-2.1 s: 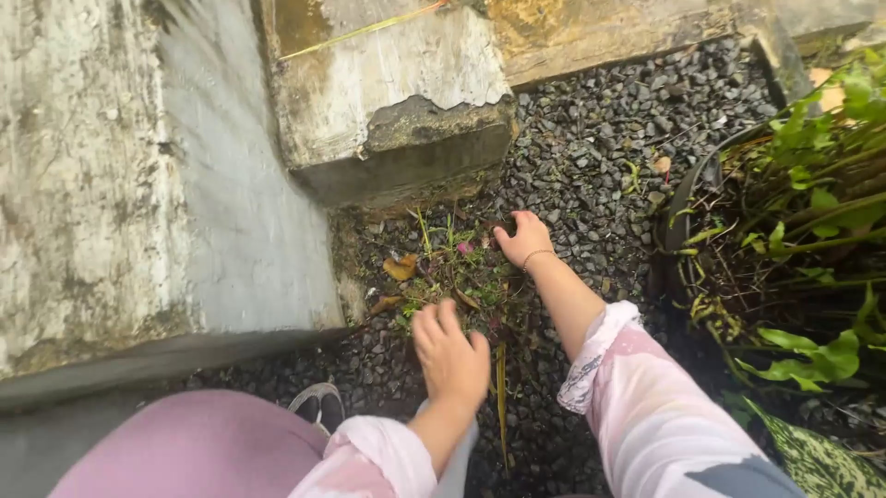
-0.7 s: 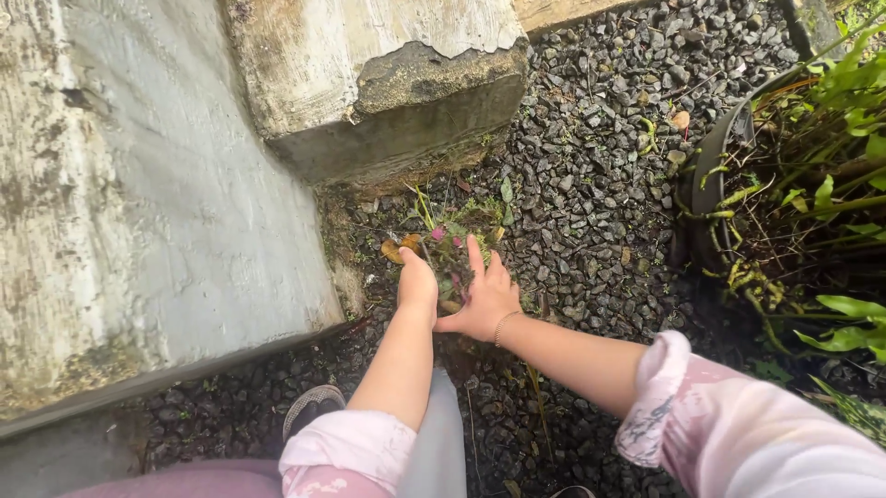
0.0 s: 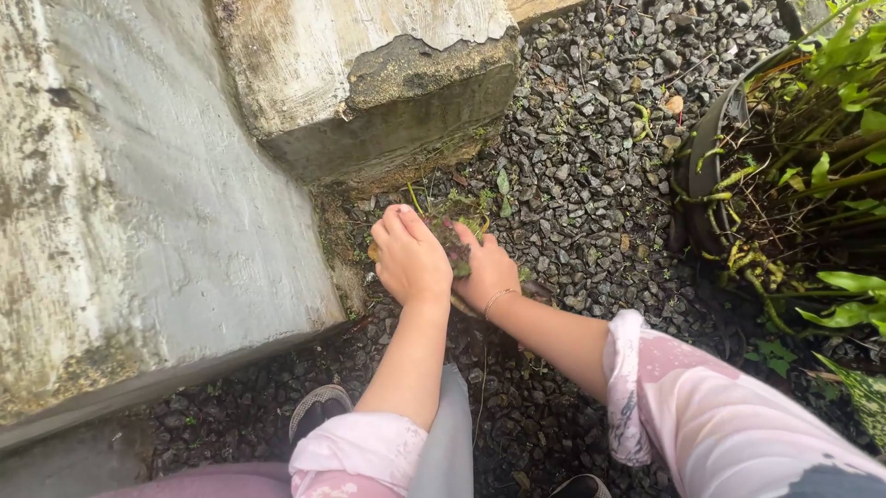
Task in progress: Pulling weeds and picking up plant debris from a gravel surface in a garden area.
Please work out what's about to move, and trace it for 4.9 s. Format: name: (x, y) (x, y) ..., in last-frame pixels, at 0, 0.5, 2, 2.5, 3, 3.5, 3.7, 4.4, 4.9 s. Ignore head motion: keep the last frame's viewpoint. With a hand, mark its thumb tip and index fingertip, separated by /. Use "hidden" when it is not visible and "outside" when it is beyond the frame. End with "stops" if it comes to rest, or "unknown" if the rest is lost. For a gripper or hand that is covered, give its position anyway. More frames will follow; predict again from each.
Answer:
large bunch of weeds and dead leaves: (457, 235) (580, 167) (647, 161) (645, 165) (656, 162) (676, 159) (681, 160) (685, 144) (685, 145)
small handful of leaves and weeds: (374, 252) (397, 242) (561, 315) (527, 326) (502, 262) (516, 157) (527, 157) (491, 174) (489, 189)
left hand: (402, 209)/(401, 212) (408, 253)/(376, 233) (552, 365)/(583, 321) (489, 321)/(528, 327) (507, 262)/(504, 269) (506, 171)/(509, 151) (526, 174)/(520, 143) (505, 188)/(495, 177) (481, 214)/(497, 190)
right hand: (452, 278)/(457, 227) (573, 200)/(591, 171) (684, 183)/(631, 170) (622, 170)/(653, 171) (656, 173)/(632, 169) (660, 180)/(683, 170) (664, 189)/(685, 175) (673, 163)/(692, 162) (662, 163)/(684, 159)

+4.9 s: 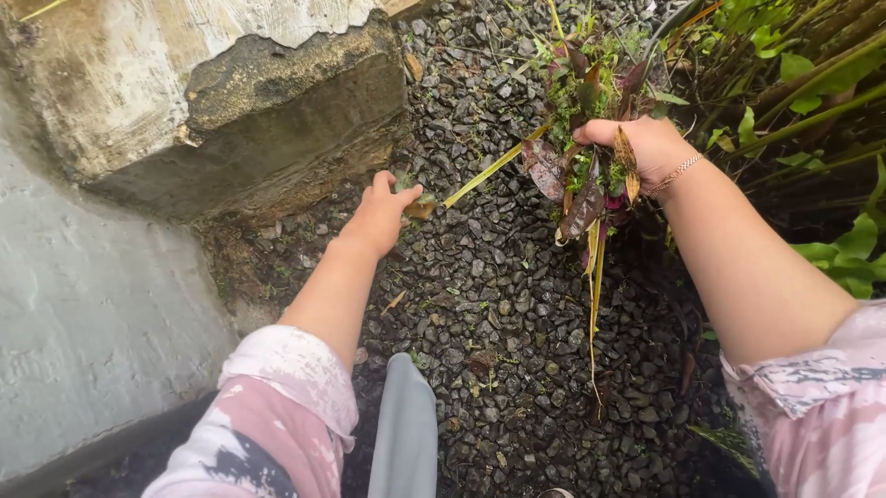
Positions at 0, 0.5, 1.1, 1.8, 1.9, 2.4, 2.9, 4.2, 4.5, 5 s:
large bunch of weeds and dead leaves: (588, 127) (578, 124) (573, 134) (570, 132) (570, 132) (545, 134) (537, 134) (557, 124) (582, 125) (623, 121)
small handful of leaves and weeds: (413, 198) (386, 195) (406, 242) (509, 382) (512, 384) (357, 269) (426, 385) (378, 216) (391, 232) (536, 260)
left hand: (405, 227)/(420, 197) (384, 206)/(377, 214) (385, 260)/(392, 247) (473, 370)/(495, 368) (472, 369)/(494, 368) (353, 290)/(352, 272) (391, 367)/(428, 359) (387, 232)/(362, 208) (355, 254)/(371, 224) (510, 276)/(532, 247)
right hand: (576, 148)/(605, 139) (559, 132)/(607, 136) (552, 137)/(601, 136) (548, 135)/(581, 133) (547, 137)/(588, 135) (538, 133)/(539, 128) (515, 121)/(548, 124) (541, 119)/(573, 125) (569, 121)/(568, 121) (616, 98)/(609, 94)

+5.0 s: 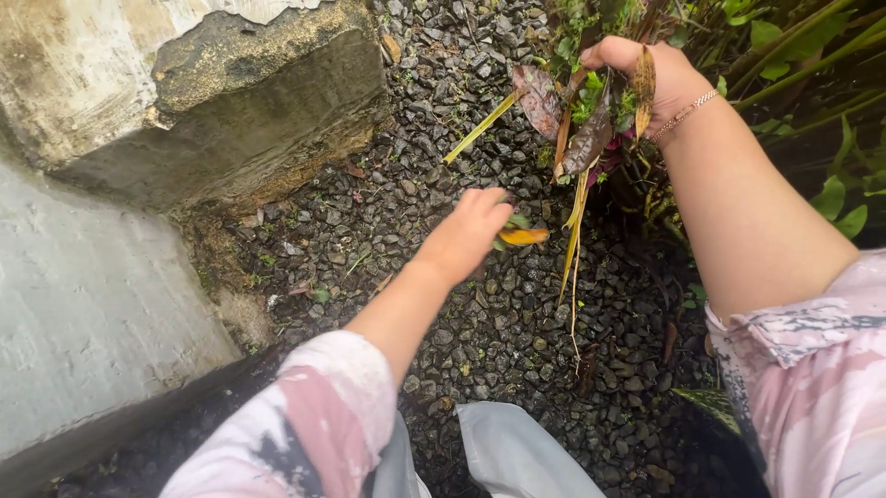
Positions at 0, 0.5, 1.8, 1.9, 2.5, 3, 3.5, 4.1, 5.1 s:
large bunch of weeds and dead leaves: (595, 86) (594, 78) (579, 69) (585, 73) (593, 67) (624, 52) outside hidden hidden
small handful of leaves and weeds: (516, 232) (532, 237) (478, 134) (473, 142) (396, 107) (366, 119) hidden hidden hidden
left hand: (492, 249)/(513, 220) (496, 245)/(516, 219) (429, 133)/(461, 126) (438, 128)/(453, 128) (375, 134)/(382, 99) (374, 111)/(389, 106) unknown
right hand: (587, 61)/(581, 59) (584, 70)/(582, 68) (566, 70)/(562, 74) (554, 81)/(564, 81) (583, 46)/(602, 50) (615, 51)/(611, 76) outside unknown

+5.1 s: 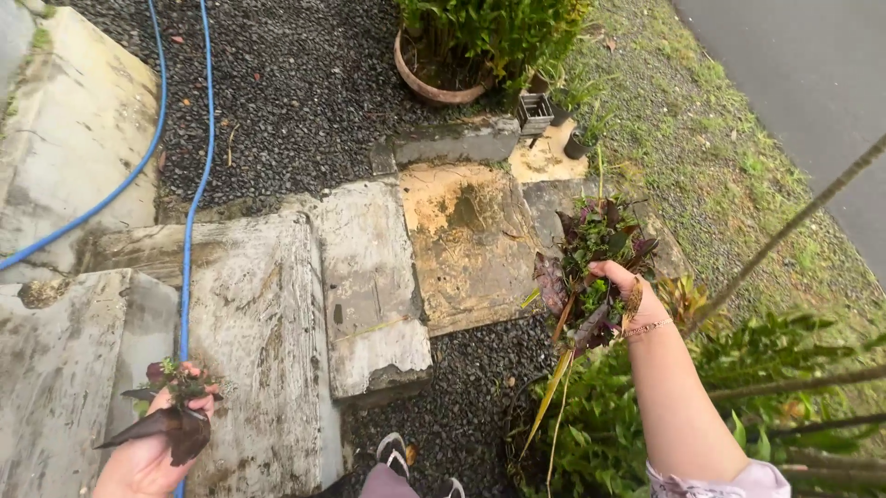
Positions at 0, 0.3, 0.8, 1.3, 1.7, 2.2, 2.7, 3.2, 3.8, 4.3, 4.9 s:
large bunch of weeds and dead leaves: (595, 270) (595, 198) (527, 102) outside outside outside outside outside outside outside outside
small handful of leaves and weeds: (169, 408) (188, 310) (354, 96) outside outside outside outside outside outside outside outside
left hand: (182, 376)/(185, 362) (193, 283)/(199, 283) (363, 84)/(359, 87) outside outside outside outside outside outside outside outside
right hand: (593, 266)/(587, 269) (597, 194)/(591, 194) (530, 95)/(537, 100) outside outside outside outside outside outside outside outside

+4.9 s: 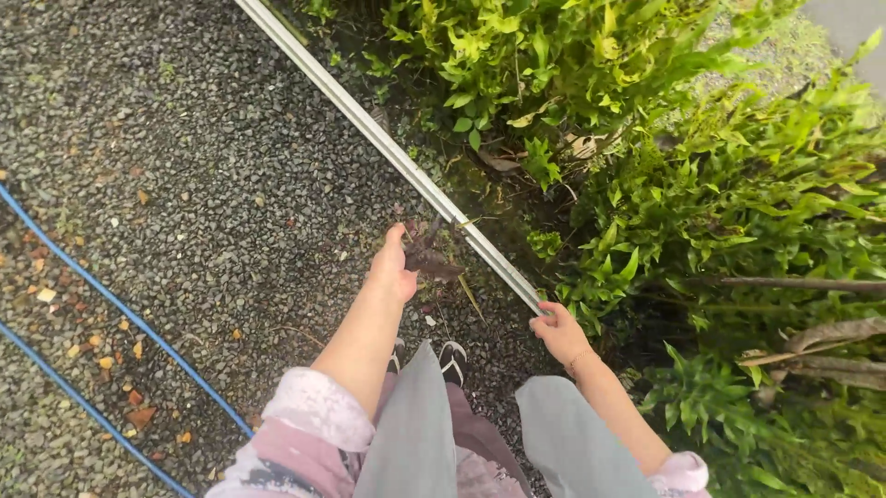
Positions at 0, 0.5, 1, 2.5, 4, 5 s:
left hand: (406, 218)/(399, 240) (442, 233)/(417, 204) (474, 265)/(479, 240) (257, 190)/(288, 197) outside outside
right hand: (532, 323)/(539, 308) (504, 306)/(515, 276) (496, 234)/(455, 231) (529, 409)/(544, 394) (274, 230)/(302, 218) outside

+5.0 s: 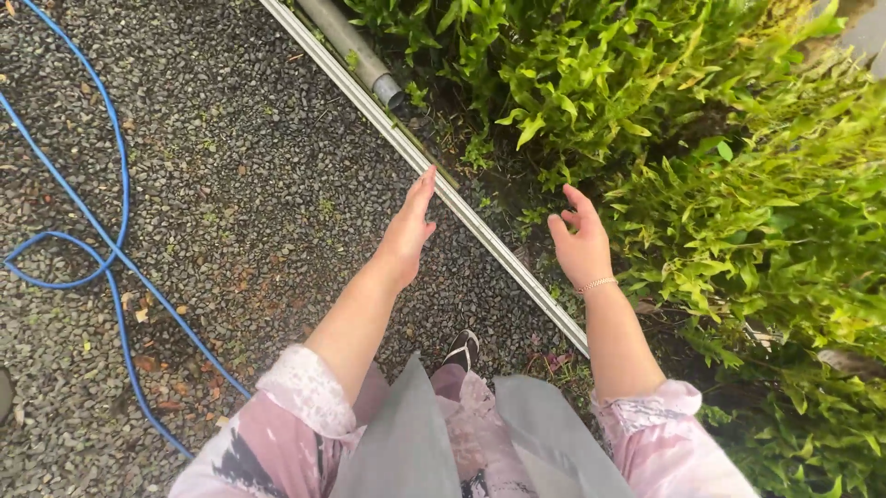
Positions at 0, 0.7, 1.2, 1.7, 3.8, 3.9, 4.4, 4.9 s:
left hand: (429, 178)/(434, 168) (180, 100)/(214, 110) (237, 81)/(259, 90) (343, 111)/(359, 120) (534, 226)/(533, 231) (534, 230)/(532, 235) (535, 254)/(537, 256) (533, 252)/(543, 256)
right hand: (552, 218)/(567, 188) (428, 236)/(448, 219) (522, 296)/(550, 285) (526, 389)/(550, 386) (568, 304)/(573, 299) (570, 307)/(572, 303) (561, 282)/(570, 288) (558, 296)/(558, 297)

